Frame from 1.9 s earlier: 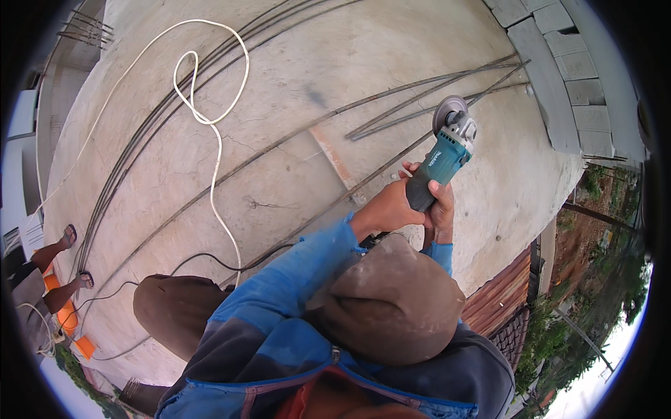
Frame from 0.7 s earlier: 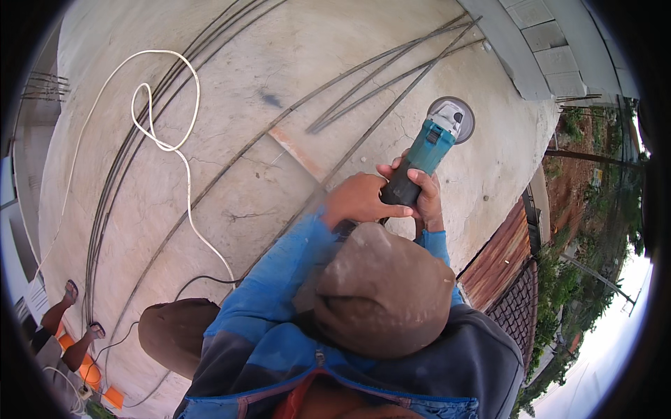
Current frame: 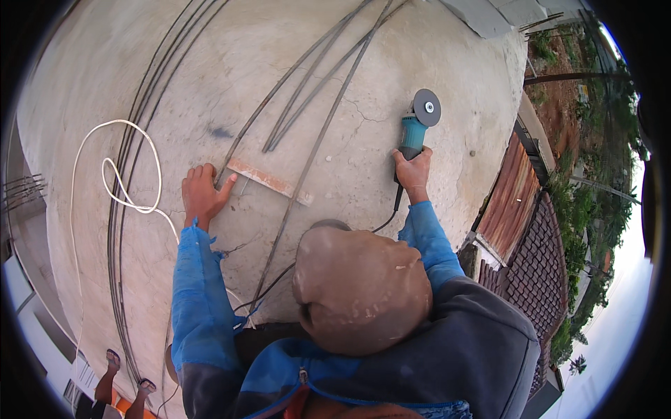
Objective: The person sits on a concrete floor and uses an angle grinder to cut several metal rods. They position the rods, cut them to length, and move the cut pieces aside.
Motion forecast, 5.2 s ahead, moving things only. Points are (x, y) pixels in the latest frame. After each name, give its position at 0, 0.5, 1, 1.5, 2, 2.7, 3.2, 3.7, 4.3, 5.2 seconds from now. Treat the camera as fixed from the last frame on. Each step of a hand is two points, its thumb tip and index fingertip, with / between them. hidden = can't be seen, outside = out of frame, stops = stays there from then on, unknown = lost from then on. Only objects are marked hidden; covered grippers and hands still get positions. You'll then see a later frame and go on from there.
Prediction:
teal angle grinder: (415, 131) (415, 131) (401, 111) (401, 111) (401, 111) (401, 111) (401, 111) (401, 111) (401, 111) (418, 131)
long steel rebar rod: (217, 180) (220, 183) (220, 182) (227, 180) (209, 182) (212, 182) (207, 177) (209, 207) (208, 198) (162, 257)
short cut rebar piece: hidden hidden hidden hidden hidden hidden hidden (295, 64) (294, 37) (294, 37)
left hand: (233, 177)/(215, 177) (225, 181)/(218, 184) (224, 180)/(218, 184) (231, 178)/(225, 179) (231, 182)/(225, 184) (229, 185)/(222, 186) (222, 183)/(215, 191) (218, 186)/(211, 195) (223, 180)/(212, 190) (301, 226)/(288, 227)
right hand: (397, 151)/(423, 148) (401, 153)/(429, 153) (335, 125)/(342, 113) (317, 41)/(329, 42) (313, 21)/(312, 19) (311, 24)/(309, 28) outside/(284, 5) (316, 1)/(307, 0) (343, 140)/(344, 141) (404, 147)/(431, 141)

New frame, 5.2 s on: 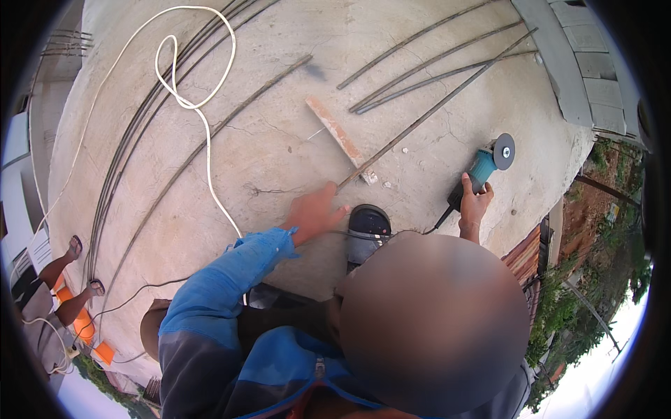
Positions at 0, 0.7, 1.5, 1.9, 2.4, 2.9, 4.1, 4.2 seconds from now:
teal angle grinder: (483, 168) (479, 133) (452, 115) (462, 145) (457, 155) (463, 159) (366, 135) (363, 138)
long steel rebar rod: (341, 186) (303, 181) (292, 168) (293, 189) (293, 189) (293, 189) (264, 200) (264, 201)
left hand: (345, 200)/(329, 195) (326, 175)/(311, 181) (313, 167)/(294, 168) (366, 179)/(357, 167) (414, 212)/(405, 185) (425, 209)/(416, 165) (287, 156)/(285, 162) (288, 156)/(287, 161)
right hand: (464, 175)/(486, 183) (464, 156)/(460, 135) (438, 137)/(425, 112) (459, 146)/(422, 138) (461, 156)/(422, 152) (476, 158)/(441, 151) (366, 169)/(382, 138) (366, 170)/(382, 138)

